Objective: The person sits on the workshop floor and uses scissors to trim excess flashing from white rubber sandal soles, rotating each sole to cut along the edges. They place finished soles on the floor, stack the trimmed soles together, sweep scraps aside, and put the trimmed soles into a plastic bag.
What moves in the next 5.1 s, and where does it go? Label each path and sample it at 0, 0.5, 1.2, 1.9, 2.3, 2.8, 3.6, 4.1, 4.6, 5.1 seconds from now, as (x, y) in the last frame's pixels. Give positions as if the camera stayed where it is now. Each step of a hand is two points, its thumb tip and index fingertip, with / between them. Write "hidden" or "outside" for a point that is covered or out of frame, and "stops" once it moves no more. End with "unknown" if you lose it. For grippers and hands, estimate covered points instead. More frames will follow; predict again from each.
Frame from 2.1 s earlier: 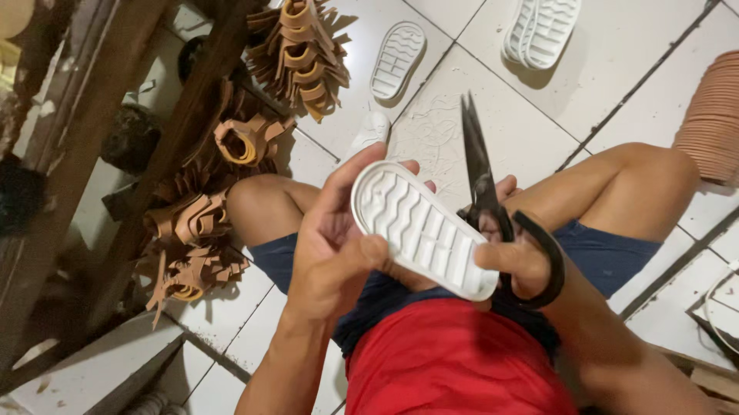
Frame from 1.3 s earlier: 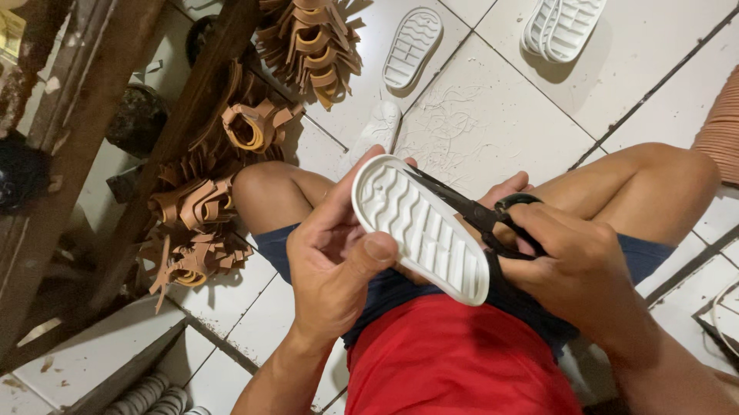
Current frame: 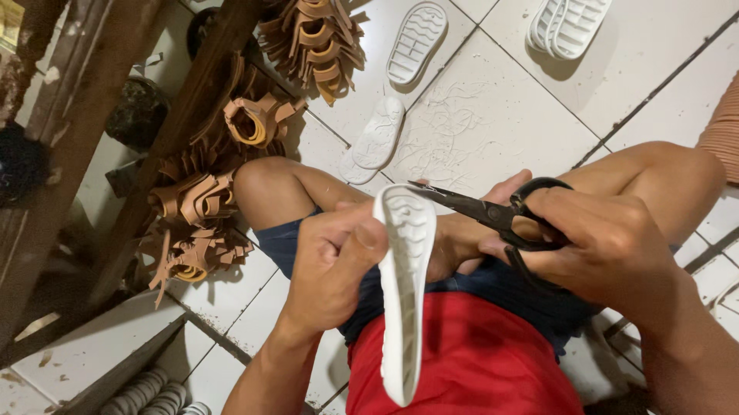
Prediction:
black scissors: (494, 216) (493, 218) (496, 214) (519, 210) (511, 159) (513, 230) (505, 235) (506, 226) (498, 219) (494, 223)
white rubber sandal sole: (405, 282) (388, 279) (408, 244) (409, 260) (410, 255) (337, 189) (344, 270) (338, 248) (338, 233) (363, 223)
left hand: (377, 231)/(412, 238) (372, 198)/(419, 237) (367, 178)/(433, 201) (398, 188)/(445, 208) (488, 288)/(452, 192) (316, 202)/(369, 142) (432, 295)/(356, 170) (425, 278)/(365, 164) (409, 271)/(362, 160) (420, 275)/(392, 181)
right hand: (495, 246)/(533, 231) (492, 233)/(531, 234) (487, 242)/(525, 225) (499, 248)/(501, 229) (492, 215)/(480, 222) (505, 290)/(520, 242) (494, 288)/(514, 267) (492, 265)/(525, 254) (494, 258)/(524, 240) (495, 255)/(535, 244)

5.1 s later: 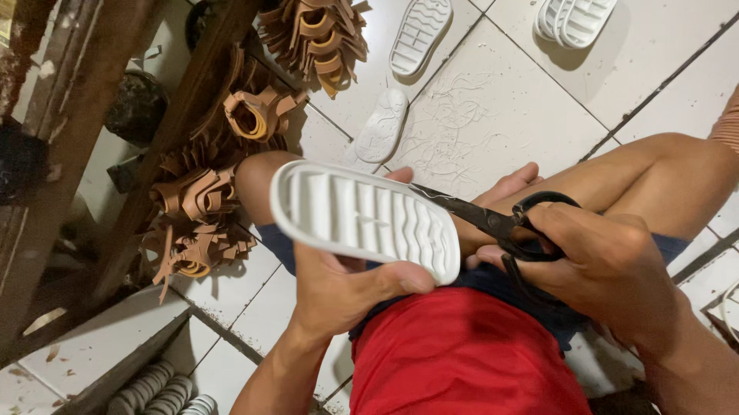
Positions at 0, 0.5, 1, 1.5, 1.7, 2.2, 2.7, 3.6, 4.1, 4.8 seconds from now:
black scissors: (497, 225) (521, 199) (524, 204) (593, 146) (551, 173) (521, 207) (505, 199) (472, 234) (501, 245) (488, 232)
white rubber sandal sole: (365, 221) (393, 224) (436, 202) (600, 30) stops
white rubber sandal sole: (382, 126) (382, 126) (382, 126) (416, 113) (418, 116) (451, 204) (449, 217) (441, 221) (386, 199) (430, 228)
left hand: (420, 281)/(392, 184) (441, 281)/(443, 188) (461, 183)/(479, 181) (422, 156)/(409, 110) (421, 145)/(415, 108) (416, 176)/(417, 167) (417, 210)/(422, 169) (443, 220)/(421, 168) (327, 208)/(330, 136) (395, 236)/(393, 167)
right hand: (497, 258)/(538, 247) (504, 219)/(513, 190) (489, 242)/(495, 216) (576, 142)/(561, 145) (529, 182)/(521, 181) (492, 231)/(495, 214) (483, 237)/(478, 233) (477, 257)/(482, 247) (493, 293)/(510, 251) (497, 254)/(505, 255)

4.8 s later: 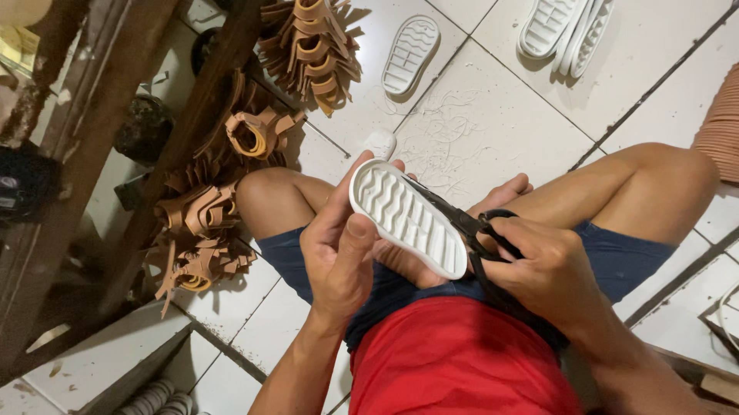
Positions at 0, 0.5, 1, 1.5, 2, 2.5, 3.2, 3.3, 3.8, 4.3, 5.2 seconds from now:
black scissors: (469, 225) (459, 211) (469, 209) (474, 212) (480, 216) (480, 178) (494, 225) (494, 222) (467, 210) (468, 216) (480, 192)
white rubber sandal sole: (408, 219) (401, 235) (389, 248) (381, 260) (367, 268) (391, 239) (348, 209) (352, 206) (332, 185) (351, 194) (393, 238)
left hand: (363, 221)/(369, 160) (360, 215)/(381, 173) (359, 210)/(407, 211) (359, 205)/(397, 237) (367, 195)/(409, 233) (429, 220)/(439, 220) (414, 253)/(373, 161) (415, 254)/(379, 161) (381, 237)/(363, 158) (396, 258)/(382, 172) (402, 321)/(408, 189)
right hand: (479, 247)/(487, 248) (479, 229)/(498, 233) (486, 220)/(511, 233) (470, 232)/(509, 234) (476, 243)/(526, 237) (458, 222)/(457, 218) (483, 267)/(528, 248) (484, 263)/(529, 247) (457, 249)/(495, 219) (464, 248)/(494, 232) (461, 250)/(451, 233)

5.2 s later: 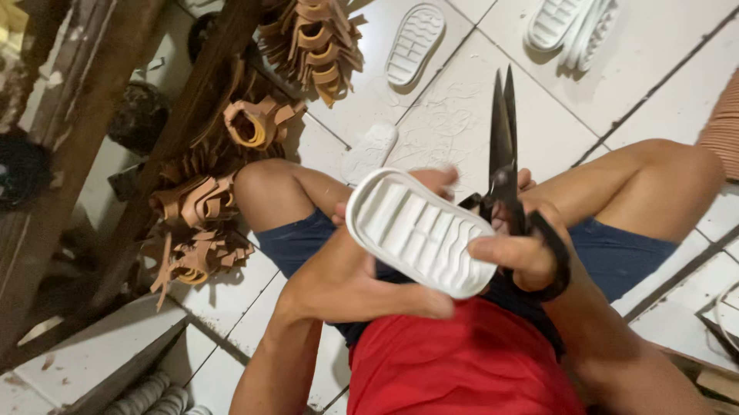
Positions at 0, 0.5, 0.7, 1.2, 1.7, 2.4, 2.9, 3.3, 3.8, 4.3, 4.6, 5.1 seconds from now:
black scissors: (505, 187) (492, 225) (494, 224) (497, 213) (495, 209) (502, 187) (512, 224) (515, 227) (483, 224) (503, 205) (514, 201) (589, 162)
white rubber sandal sole: (420, 233) (428, 238) (434, 249) (423, 296) (418, 297) (387, 266) (323, 235) (344, 227) (379, 225) (392, 217) (428, 212) (472, 150)
left hand: (440, 322)/(439, 181) (376, 230)/(373, 156) (398, 231)/(386, 169) (375, 205)/(416, 203) (384, 195)/(415, 219) (462, 214)/(460, 208) (415, 237)/(368, 151) (433, 253)/(412, 176) (422, 278)/(418, 190) (411, 266)/(433, 198) (453, 243)/(463, 184) (439, 165)/(432, 138)
right hand: (484, 247)/(471, 229) (504, 258)/(525, 229) (507, 259)/(529, 238) (500, 239)/(533, 225) (495, 233)/(533, 226) (482, 228)/(478, 220) (503, 276)/(529, 232) (510, 271)/(549, 256) (472, 254)/(513, 243) (480, 230)/(488, 209) (480, 246)/(472, 213) (559, 178)/(554, 176)

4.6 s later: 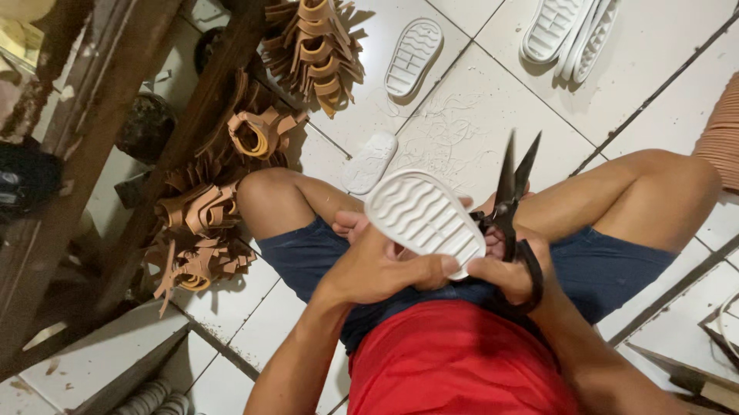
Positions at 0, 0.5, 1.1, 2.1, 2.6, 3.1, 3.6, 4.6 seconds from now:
black scissors: (503, 214) (577, 177) (547, 174) (458, 233) (461, 233) (485, 213) (458, 231) (511, 284)
white rubber sandal sole: (425, 222) (471, 161) (615, 56) stops
white rubber sandal sole: (412, 58) (412, 58) (412, 58) (439, 211) (442, 200) (460, 206) (402, 186) (416, 210)
left hand: (441, 257)/(451, 200) (431, 179)/(425, 152) (493, 57)/(476, 18) (446, 272)/(461, 236) (429, 270)/(441, 227) (448, 283)/(464, 242) (258, 248)/(281, 177) (334, 391)/(329, 204)
right hand: (471, 259)/(463, 226) (548, 193)/(544, 189) (520, 180)/(524, 168) (437, 246)/(429, 238) (438, 236)/(432, 230) (437, 240)/(434, 233) (442, 252)/(445, 243) (526, 328)/(543, 324)

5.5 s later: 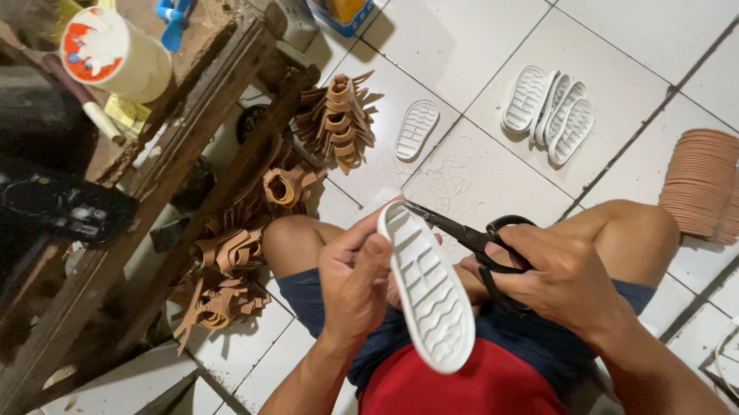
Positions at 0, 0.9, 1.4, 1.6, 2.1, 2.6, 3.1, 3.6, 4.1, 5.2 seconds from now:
black scissors: (473, 240) (482, 235) (486, 200) (488, 209) (493, 240) (484, 239) (480, 243) (460, 241) (476, 221) (462, 229)
white rubber sandal sole: (426, 286) (401, 293) (405, 263) (404, 249) (372, 233) (380, 203) (393, 210) (406, 252) (434, 238) (420, 254)
left hand: (380, 240)/(403, 204) (387, 213)/(424, 244) (439, 242)/(457, 238) (454, 270)/(436, 214) (436, 254)/(392, 187) (419, 252)/(394, 183) (428, 264)/(421, 206) (415, 316)/(438, 255) (393, 224)/(397, 174) (386, 230)/(396, 197)
right hand: (486, 248)/(515, 258) (496, 249)/(519, 249) (472, 240)/(464, 238) (478, 238)/(470, 242) (488, 276)/(523, 265) (478, 275)/(508, 261) (479, 274)/(504, 258) (471, 264)/(490, 250) (477, 264)/(454, 267) (475, 244)/(496, 246)

